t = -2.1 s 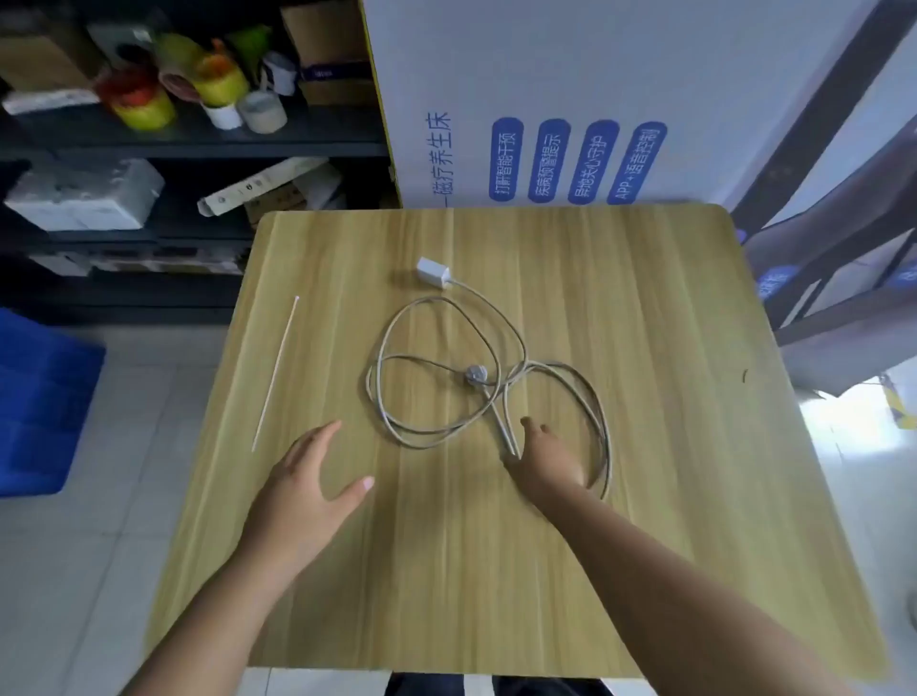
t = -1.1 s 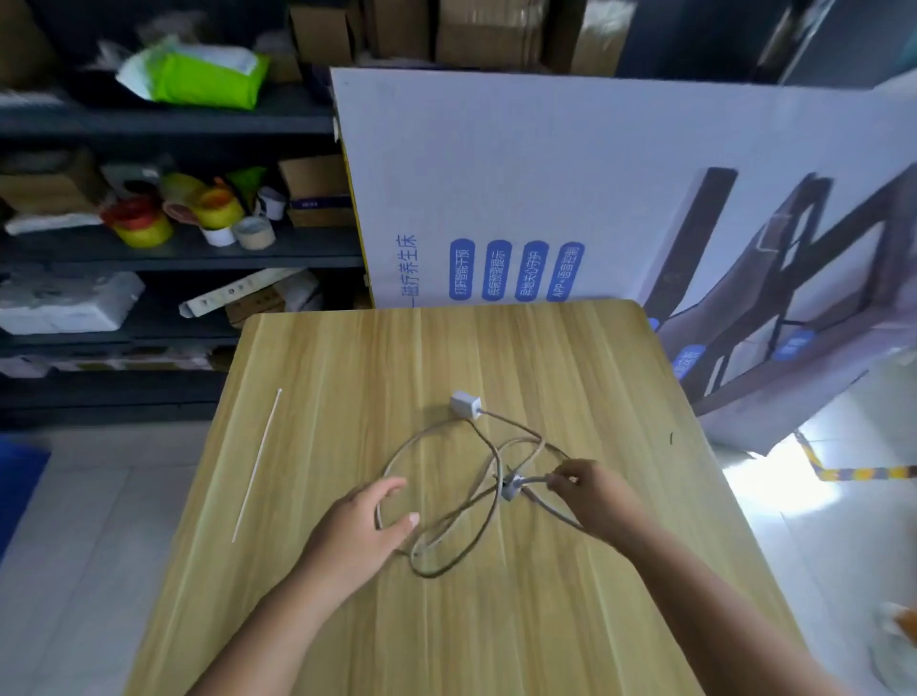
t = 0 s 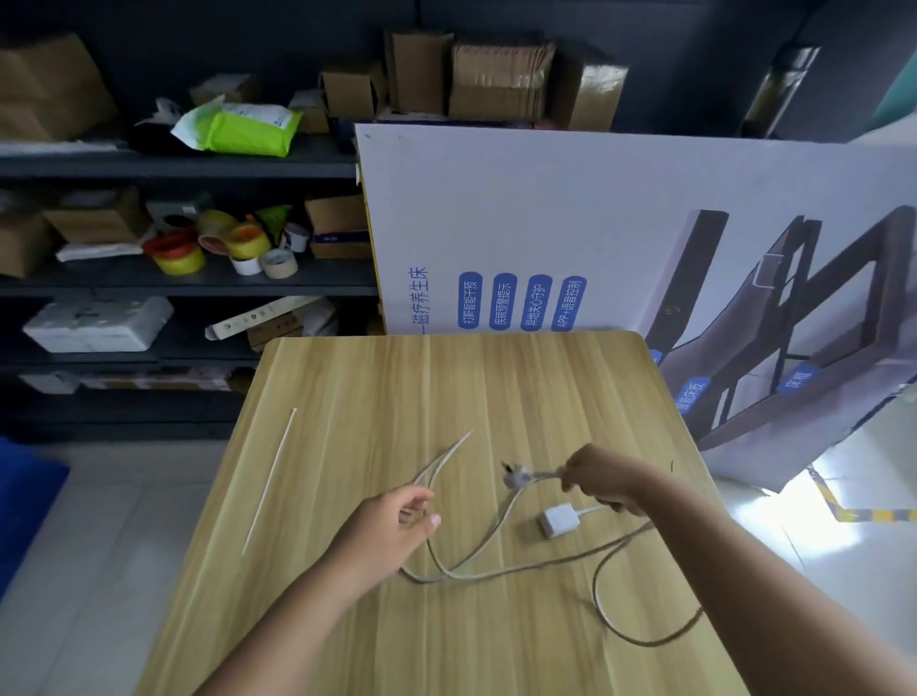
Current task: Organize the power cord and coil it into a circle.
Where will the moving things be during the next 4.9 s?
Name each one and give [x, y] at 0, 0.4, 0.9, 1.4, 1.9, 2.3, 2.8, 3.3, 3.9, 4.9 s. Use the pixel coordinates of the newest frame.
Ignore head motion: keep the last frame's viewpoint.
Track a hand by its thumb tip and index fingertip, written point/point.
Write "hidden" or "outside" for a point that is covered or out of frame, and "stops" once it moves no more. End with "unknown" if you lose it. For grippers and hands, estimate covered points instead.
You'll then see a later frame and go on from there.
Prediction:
grey power cord: [530, 552] [529, 488] [515, 483] [517, 491] [522, 430] [528, 415] [555, 406] [584, 434] [574, 439] [627, 408]
left hand: [436, 517]/[434, 493] [535, 495]/[527, 450] [460, 459]/[456, 468] [496, 368]/[477, 341] [490, 413]/[478, 428] [496, 374]/[521, 376] [510, 482]/[526, 483] [486, 409]/[498, 366] [457, 373]/[481, 378] [432, 413]/[454, 423]
right hand: [566, 477]/[569, 493] [553, 303]/[534, 273] [897, 147]/[877, 152] [582, 338]/[556, 355] [620, 271]/[601, 303] [545, 315]/[555, 339] [596, 241]/[595, 319] [585, 318]/[598, 359] [533, 376]/[547, 403] [646, 301]/[681, 341]

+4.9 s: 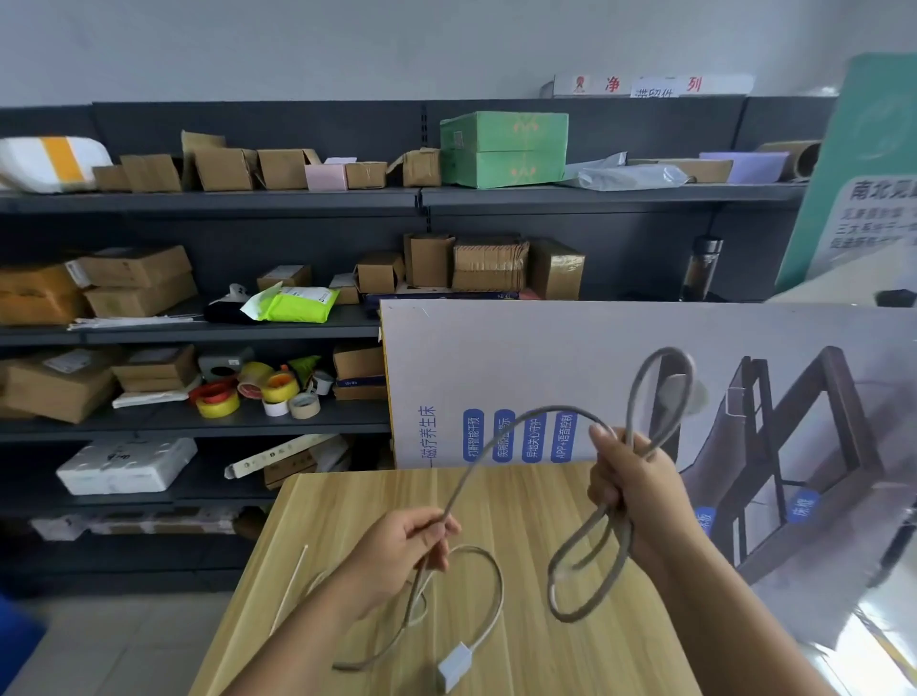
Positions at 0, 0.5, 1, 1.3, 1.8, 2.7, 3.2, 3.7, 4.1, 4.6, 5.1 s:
grey power cord: [595, 517] [537, 537] [565, 504] [574, 518] [543, 535] [558, 532] [593, 503] [610, 473] [610, 489] [571, 529] [558, 524]
left hand: [441, 526]/[460, 535] [511, 466]/[510, 470] [472, 549]/[502, 584] [424, 492]/[439, 490] [482, 469]/[506, 462] [509, 475]/[517, 468] [448, 522]/[452, 559] [518, 616]/[515, 661] [456, 536]/[464, 537] [503, 464]/[515, 447] [464, 482]/[486, 474]
right hand: [589, 431]/[615, 459] [489, 518]/[498, 514] [528, 440]/[549, 463] [537, 471]/[550, 487] [507, 492]/[510, 499] [515, 512]/[516, 510] [554, 457]/[564, 484] [573, 429]/[576, 446] [571, 443]/[588, 469] [545, 481]/[532, 483] [514, 493]/[532, 508]

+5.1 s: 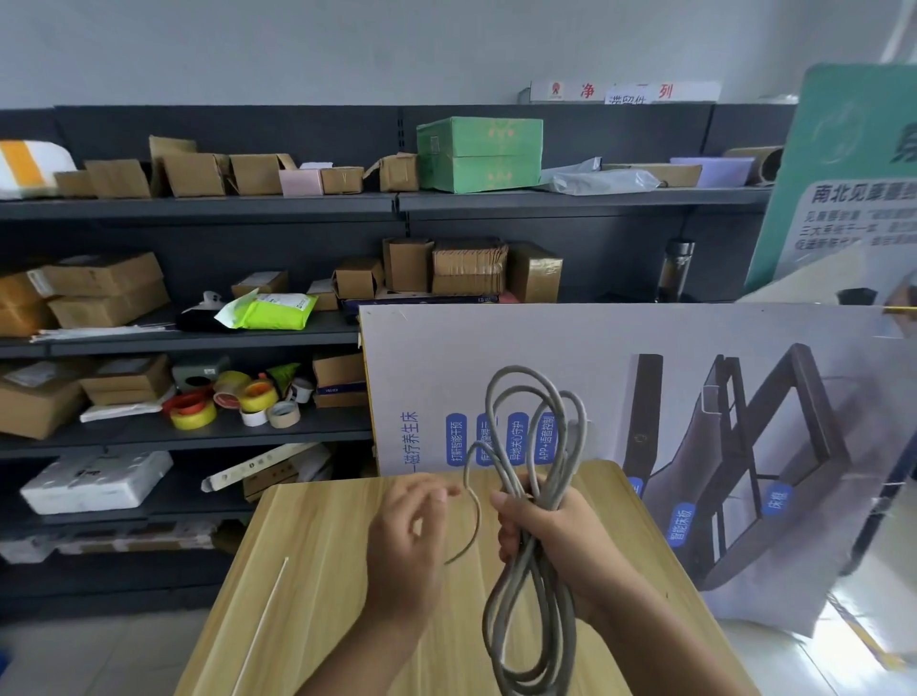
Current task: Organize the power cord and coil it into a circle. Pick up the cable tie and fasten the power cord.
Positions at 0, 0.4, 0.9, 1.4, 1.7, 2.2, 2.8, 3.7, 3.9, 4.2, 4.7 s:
grey power cord: [534, 528] [579, 493] [533, 527] [565, 485] [574, 489] [533, 512] [522, 530] [444, 587] [443, 586] [436, 558] [458, 504]
white cable tie: [259, 629] [259, 629] [259, 629] [259, 629] [259, 629] [259, 629] [259, 629] [257, 620] [272, 619] [333, 572] [469, 427]
left hand: [440, 489]/[462, 480] [454, 523]/[472, 514] [501, 467]/[499, 471] [456, 545]/[469, 586] [468, 550]/[489, 568] [496, 481]/[509, 466] [431, 516]/[421, 518] [240, 670]/[227, 680] [243, 675]/[238, 683] [313, 632]/[315, 634] [424, 475]/[431, 471]
right hand: [489, 498]/[507, 513] [528, 465]/[553, 473] [497, 526]/[505, 526] [523, 461]/[530, 490] [523, 470]/[539, 496] [503, 498]/[495, 499] [488, 515]/[497, 533] [426, 597]/[434, 608] [421, 585]/[433, 592] [415, 554]/[428, 560] [430, 502]/[432, 503]

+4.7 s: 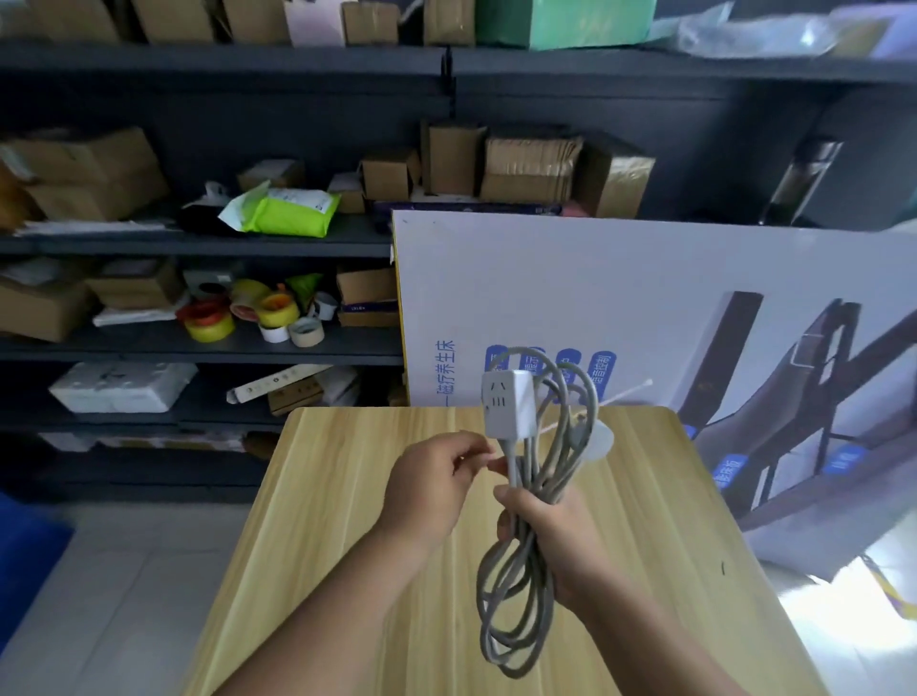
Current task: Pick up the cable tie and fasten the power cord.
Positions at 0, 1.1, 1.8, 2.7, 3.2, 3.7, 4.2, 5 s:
grey power cord: [533, 499] [595, 542] [493, 545] [511, 543] [582, 579] [537, 558] [549, 569] [529, 570]
white cable tie: [573, 419] outside outside outside hidden outside outside outside
left hand: [486, 453]/[495, 448] [647, 536]/[662, 532] [542, 509]/[523, 533] [581, 523]/[588, 488] [645, 577]/[665, 600] [604, 546]/[609, 536] [607, 565]/[596, 583] [588, 557]/[595, 572]
right hand: [497, 496]/[497, 492] [587, 525]/[568, 520] [734, 500]/[694, 470] [654, 581]/[620, 596] [606, 532]/[600, 538] [626, 474]/[604, 500] [611, 499]/[605, 514] [655, 527]/[639, 526]

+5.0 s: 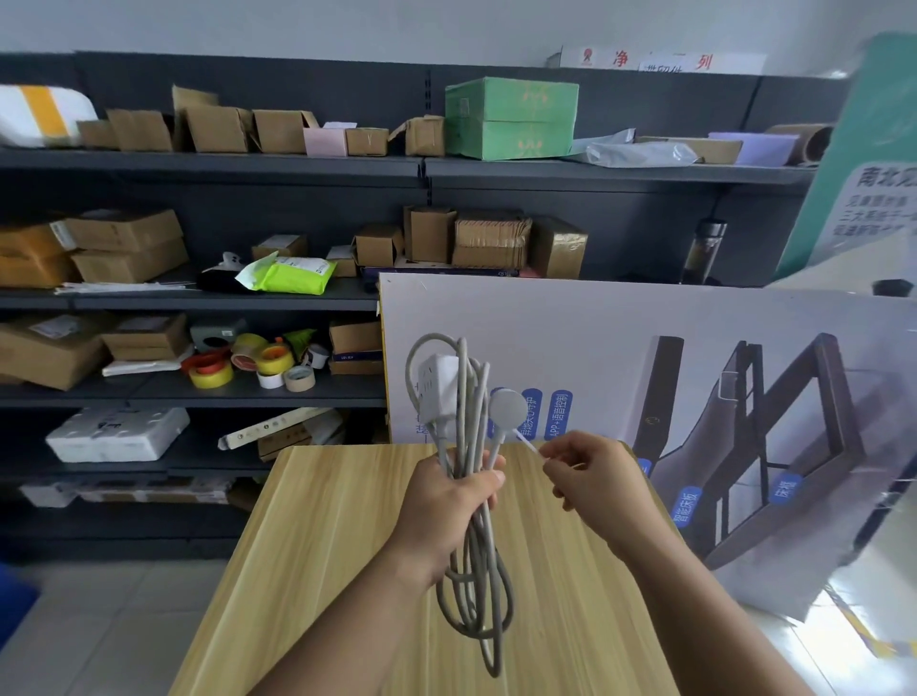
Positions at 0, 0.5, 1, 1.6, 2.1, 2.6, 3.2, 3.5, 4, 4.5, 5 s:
grey power cord: [463, 485] [486, 493] [491, 495] [471, 474] [458, 470] [447, 466] [467, 461] [459, 462] [460, 471] [457, 479] [455, 479]
white cable tie: [533, 449] [527, 463] hidden hidden [519, 472] [501, 442] [481, 441] [488, 432] [482, 434] [481, 442] [481, 445]
left hand: [501, 473]/[506, 485] [519, 484]/[530, 497] [527, 493]/[537, 494] [503, 464]/[515, 465] unknown
right hand: [550, 462]/[539, 461] [525, 474]/[498, 477] [511, 479]/[499, 459] [505, 466]/[512, 436] [433, 466]/[429, 459] [458, 472]/[442, 465] [524, 448]/[518, 445] [585, 418]/[557, 399] [549, 465]/[535, 444] [551, 468]/[539, 451] [550, 474]/[538, 458]

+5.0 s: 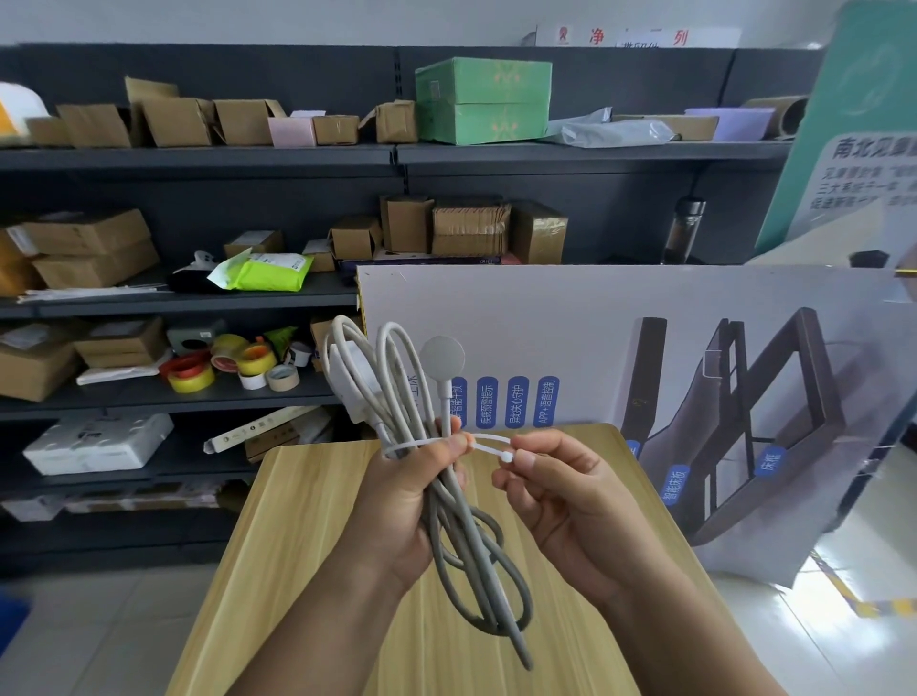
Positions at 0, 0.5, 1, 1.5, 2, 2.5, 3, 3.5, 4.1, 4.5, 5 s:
grey power cord: [430, 476] [422, 465] [417, 457] [408, 447] [398, 444] [397, 440] [411, 450] [420, 459] [411, 455] [411, 468] [415, 465]
white cable tie: [453, 441] [451, 444] [450, 438] [450, 442] [440, 436] [436, 438] [445, 440] [440, 440] [446, 452] [459, 453] [471, 443]
left hand: [471, 442]/[465, 423] [466, 439]/[460, 424] [466, 439]/[454, 423] [461, 442]/[448, 425] [451, 435]/[434, 423] [453, 435]/[425, 416] [464, 442]/[453, 421] [464, 442]/[456, 424] [462, 449]/[445, 428] stops
right hand: [521, 469]/[512, 452] [504, 467]/[496, 439] [500, 469]/[493, 440] [501, 451]/[507, 438] [497, 449]/[497, 450] [493, 455]/[495, 466] [509, 424]/[475, 421] [494, 461]/[486, 439] [495, 443]/[511, 470] [539, 445]/[547, 475] [492, 458]/[511, 437]

